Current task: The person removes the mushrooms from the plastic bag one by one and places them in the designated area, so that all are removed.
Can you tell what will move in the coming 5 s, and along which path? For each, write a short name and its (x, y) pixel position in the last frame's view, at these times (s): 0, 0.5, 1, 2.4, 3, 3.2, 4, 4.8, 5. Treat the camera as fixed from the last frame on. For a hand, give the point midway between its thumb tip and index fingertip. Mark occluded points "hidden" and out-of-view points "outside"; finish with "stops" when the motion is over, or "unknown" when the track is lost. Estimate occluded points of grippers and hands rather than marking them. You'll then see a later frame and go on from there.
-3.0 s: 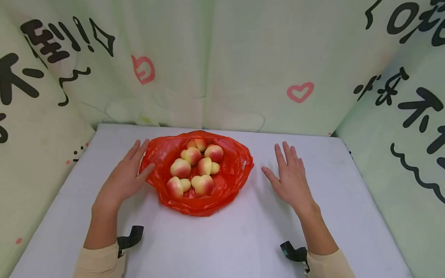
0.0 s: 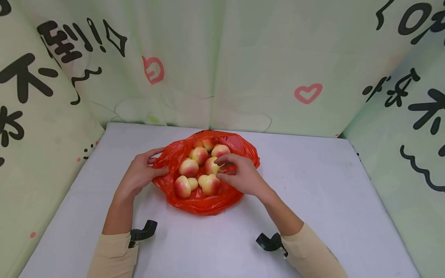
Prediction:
red and yellow toy mushroom: (209, 184) (209, 184) (209, 182) (208, 185) (211, 183) (213, 181) (231, 170) (259, 155) (268, 151)
right hand: (222, 169) (216, 176) (212, 180) (211, 185) (214, 183) (216, 180) (235, 168) (265, 154) (273, 150)

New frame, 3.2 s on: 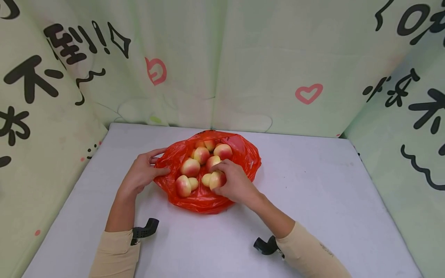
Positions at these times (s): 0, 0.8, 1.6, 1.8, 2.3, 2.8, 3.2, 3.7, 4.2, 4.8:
red and yellow toy mushroom: (214, 181) (233, 170) (261, 155) (269, 151) (277, 153) (279, 158) (278, 161) stops
right hand: (218, 179) (236, 168) (266, 153) (273, 150) (282, 152) (283, 156) stops

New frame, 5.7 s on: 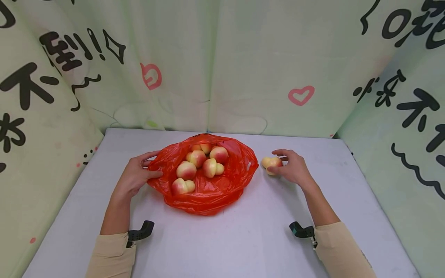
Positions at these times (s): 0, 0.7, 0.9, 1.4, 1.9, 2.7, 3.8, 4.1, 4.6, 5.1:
right hand: (276, 159) (276, 148) (274, 145) (263, 142) (244, 143) (221, 155) (214, 165) (212, 168) stops

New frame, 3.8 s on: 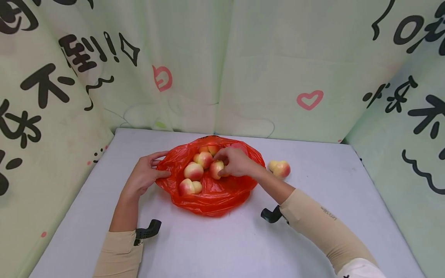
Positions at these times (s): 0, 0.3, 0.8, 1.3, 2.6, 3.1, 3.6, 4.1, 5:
red and yellow toy mushroom: (218, 170) (218, 171) (217, 172) (218, 172) (228, 167) (235, 167) (242, 165) (250, 162) (267, 158)
right hand: (221, 166) (220, 170) (218, 172) (219, 172) (231, 166) (237, 165) (244, 163) (252, 160) (269, 156)

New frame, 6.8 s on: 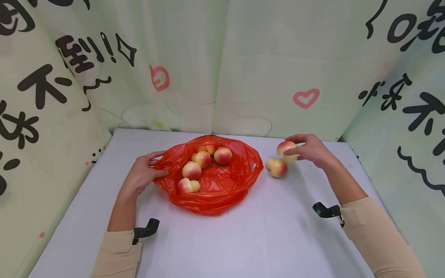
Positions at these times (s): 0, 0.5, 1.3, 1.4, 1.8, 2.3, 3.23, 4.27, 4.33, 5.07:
red and yellow toy mushroom: (287, 151) (288, 152) (286, 157) stops
right hand: (289, 145) (290, 146) (287, 151) (287, 152) (287, 153) (287, 153) (291, 148) (289, 136) (287, 135) (254, 132)

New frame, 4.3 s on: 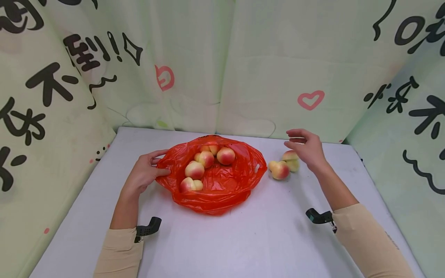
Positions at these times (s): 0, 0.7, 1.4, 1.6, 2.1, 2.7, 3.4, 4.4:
right hand: (291, 137) (258, 133) (234, 146) (234, 149) (230, 148) (227, 152) (227, 154) (228, 156)

